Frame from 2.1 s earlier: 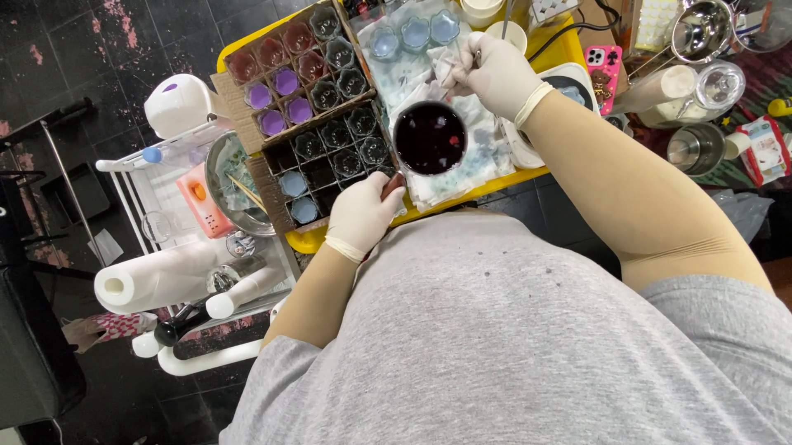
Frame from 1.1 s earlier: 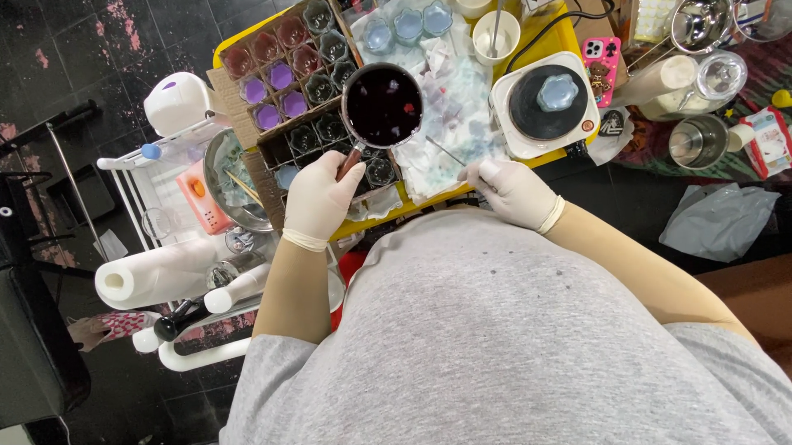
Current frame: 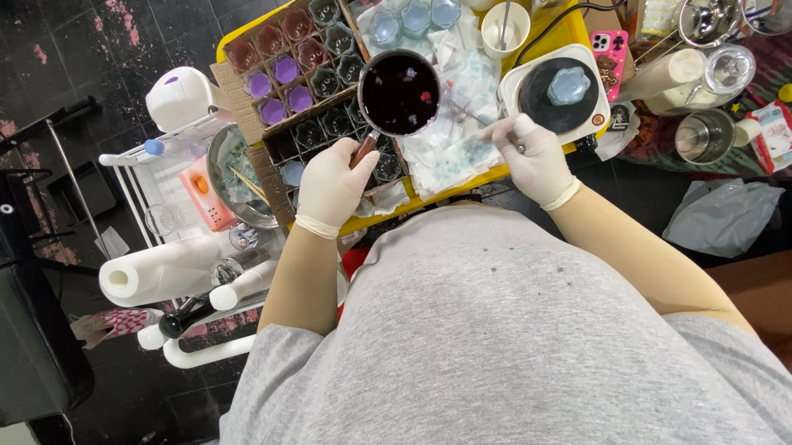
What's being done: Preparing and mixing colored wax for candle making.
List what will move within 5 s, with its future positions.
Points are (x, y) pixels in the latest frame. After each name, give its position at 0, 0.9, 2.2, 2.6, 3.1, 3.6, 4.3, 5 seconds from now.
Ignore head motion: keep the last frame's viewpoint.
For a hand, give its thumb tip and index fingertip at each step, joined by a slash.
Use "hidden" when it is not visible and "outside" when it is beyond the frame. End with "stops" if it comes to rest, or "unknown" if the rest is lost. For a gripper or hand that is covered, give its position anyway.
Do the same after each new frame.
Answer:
small saucepan with wooden handle: (398, 93) (390, 87) (389, 95) (395, 95) (397, 102) (435, 108) (360, 140) (339, 147)
long thin metal stirring spoon: (485, 127) (474, 136) (501, 134) stops
white wipe: (390, 198) (390, 198) (397, 210) (400, 205) (466, 198) (529, 203) (518, 195) (486, 199)
left hand: (376, 153)/(362, 162) (364, 147)/(350, 157) (370, 160)/(358, 168) (379, 164)/(367, 171) (384, 167)/(375, 178) (419, 168)/(407, 176) (360, 196)/(353, 202) (348, 199)/(342, 208)
right hand: (494, 139)/(492, 142) (469, 188)/(470, 178) (410, 217)/(405, 210) (406, 206)/(408, 201) (464, 198)/(467, 184) (533, 192)/(547, 179) (510, 180)/(526, 167) (488, 178)/(499, 162)

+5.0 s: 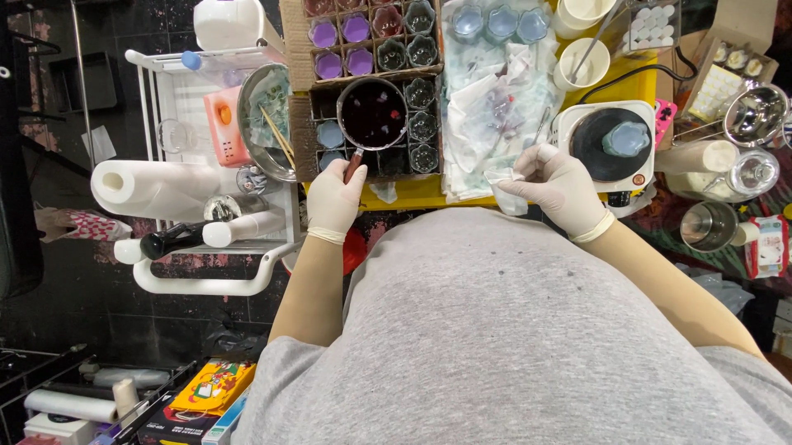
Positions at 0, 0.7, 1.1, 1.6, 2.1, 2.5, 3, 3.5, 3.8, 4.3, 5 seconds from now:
small saucepan with wooden handle: (371, 114) (380, 107) (379, 105) (380, 103) (381, 101) (422, 103) stops
white wipe: (509, 195) (504, 196) (503, 195) (505, 189) (502, 189) (510, 173) (516, 184) (498, 167) (498, 171) (505, 168) (494, 179)
left hand: (363, 166)/(353, 174) (370, 161)/(363, 168) (373, 162)/(366, 168) (368, 165)/(366, 171) (364, 164)/(362, 167) (365, 141)/(356, 132) (502, 184)/(498, 178) (474, 167)/(472, 162) (472, 169)/(472, 166) (495, 179)/(473, 124) (467, 162)/(477, 152)
right hand: (504, 187)/(519, 176) (501, 187)/(512, 179) (501, 185)/(511, 178) (501, 175)/(507, 167) (499, 177)/(502, 168) (512, 162)/(524, 145) (515, 175)/(532, 153) (517, 178)/(524, 170) (515, 178)/(525, 167) (518, 159)/(528, 158) (528, 132)/(539, 121)

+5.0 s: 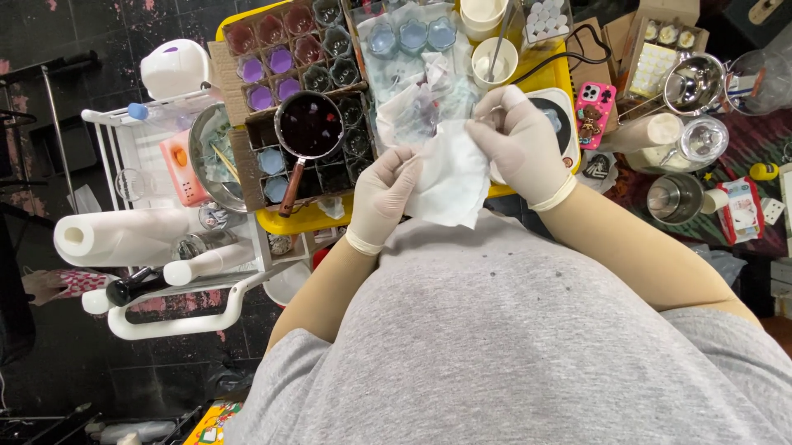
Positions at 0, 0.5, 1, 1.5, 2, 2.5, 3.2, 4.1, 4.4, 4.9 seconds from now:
white wipe: (448, 176) (445, 152) (426, 157) (422, 158) (433, 160) (451, 169) (455, 145) (443, 147) (440, 160) (431, 136)
left hand: (418, 163)/(427, 151) (454, 186)/(439, 176) (450, 182)/(445, 177) (449, 191)/(435, 182) (427, 174)/(433, 174) (382, 172)/(392, 176) (435, 170)/(428, 145) (414, 152)/(424, 161) (367, 146)/(375, 143) (354, 160)/(367, 155)
right hand: (471, 125)/(479, 113) (457, 154)/(469, 126) (449, 168)/(448, 141) (447, 169)/(453, 146) (452, 163)/(461, 133) (485, 138)/(476, 112) (473, 106)/(464, 110) (455, 123)/(450, 120) (473, 141)/(473, 128) (492, 103)/(489, 93)

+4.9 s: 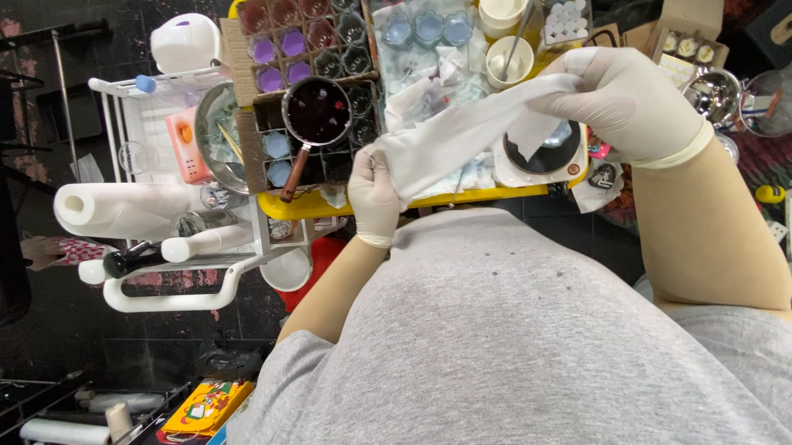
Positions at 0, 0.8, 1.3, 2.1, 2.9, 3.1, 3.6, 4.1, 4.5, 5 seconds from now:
white wipe: (464, 133) (444, 103) (418, 111) (426, 108) (436, 111) (436, 113) (434, 120) (433, 111) (432, 105) (442, 100)
left hand: (382, 152)/(394, 148) (401, 181)/(412, 168) (423, 185)/(422, 178) (417, 185)/(422, 177) (422, 194)/(434, 163) (423, 196)/(434, 164) (436, 173)/(434, 149) (451, 175)/(438, 131) (425, 151)/(427, 110) (439, 145)/(430, 102)
right hand: (534, 105)/(531, 95) (492, 36)/(494, 32) (434, 35)/(421, 31) (395, 106)/(398, 81) (405, 115)/(407, 83) (407, 108)/(410, 75) (421, 84)/(422, 68) (440, 62)/(440, 53) (446, 109)/(439, 80) (441, 151)/(441, 115)

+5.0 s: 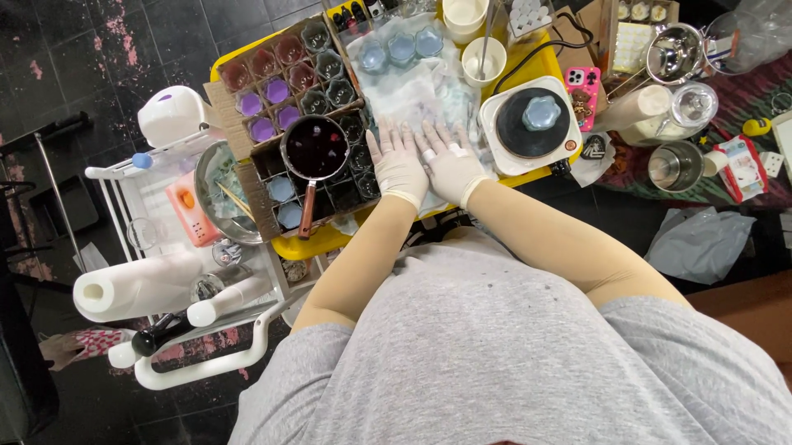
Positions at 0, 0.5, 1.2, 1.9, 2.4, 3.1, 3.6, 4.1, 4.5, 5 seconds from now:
small saucepan with wooden handle: (316, 147) (316, 147) (308, 153) (304, 157) (312, 147) (414, 140) (421, 144) (425, 148) (421, 149) (422, 141)
long thin metal stirring spoon: (371, 206) (371, 206) (371, 206) (430, 206) (421, 254) (603, 173) (652, 149) (644, 175) (544, 226) (499, 178)
white wipe: (415, 117) (393, 96) stops
left hand: (422, 161)/(403, 121) (330, 189)/(317, 176) (313, 207)/(320, 213) (307, 212)/(315, 220) (315, 212)/(322, 221) (408, 201)/(405, 209) (420, 202)/(418, 206) (423, 205)/(424, 210) (422, 203)/(423, 214) (428, 197)/(428, 207)
right hand: (425, 166)/(417, 131) (459, 199)/(469, 196) (450, 209)/(466, 204) (468, 210)/(471, 209) (500, 205)/(504, 203) (606, 128)/(623, 130) (617, 112)/(631, 108) (556, 116)/(569, 107) (466, 168)/(459, 159) (427, 154)/(426, 149)

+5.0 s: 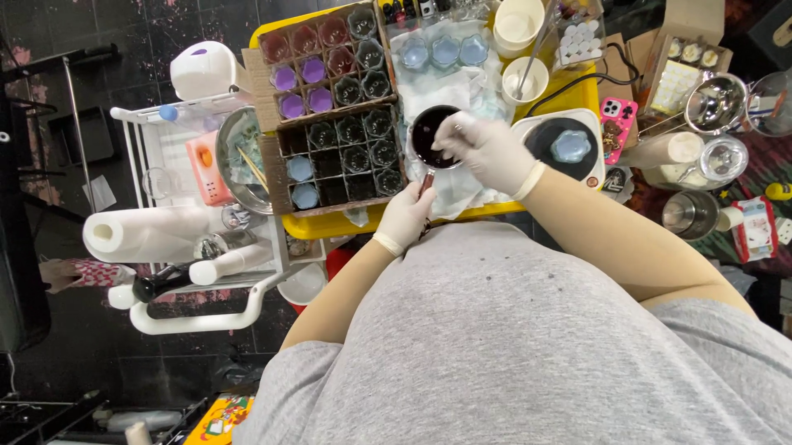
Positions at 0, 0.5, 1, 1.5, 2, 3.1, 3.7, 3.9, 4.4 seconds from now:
small saucepan with wooden handle: (438, 136) (435, 130) (429, 131) (425, 132) (415, 129) (402, 104) stops
long thin metal stirring spoon: (473, 147) (486, 133) (457, 156) (452, 169) (476, 166) (603, 139) (528, 109) (518, 114) (503, 125)
left hand: (434, 190)/(432, 200) (431, 187)/(430, 201) (426, 189)/(422, 202) (425, 189)/(421, 202) (415, 188)/(412, 199) (392, 147)/(389, 127) (499, 154)/(482, 107) (499, 148)/(482, 107) (493, 151)/(481, 113)
right hand: (440, 147)/(440, 142) (508, 133)/(499, 122) (470, 158)/(462, 151) (466, 185)/(457, 180) (495, 178)/(489, 174) (655, 140)/(657, 135) (535, 103)/(536, 93) (512, 109)/(514, 103) (496, 127)/(497, 119)

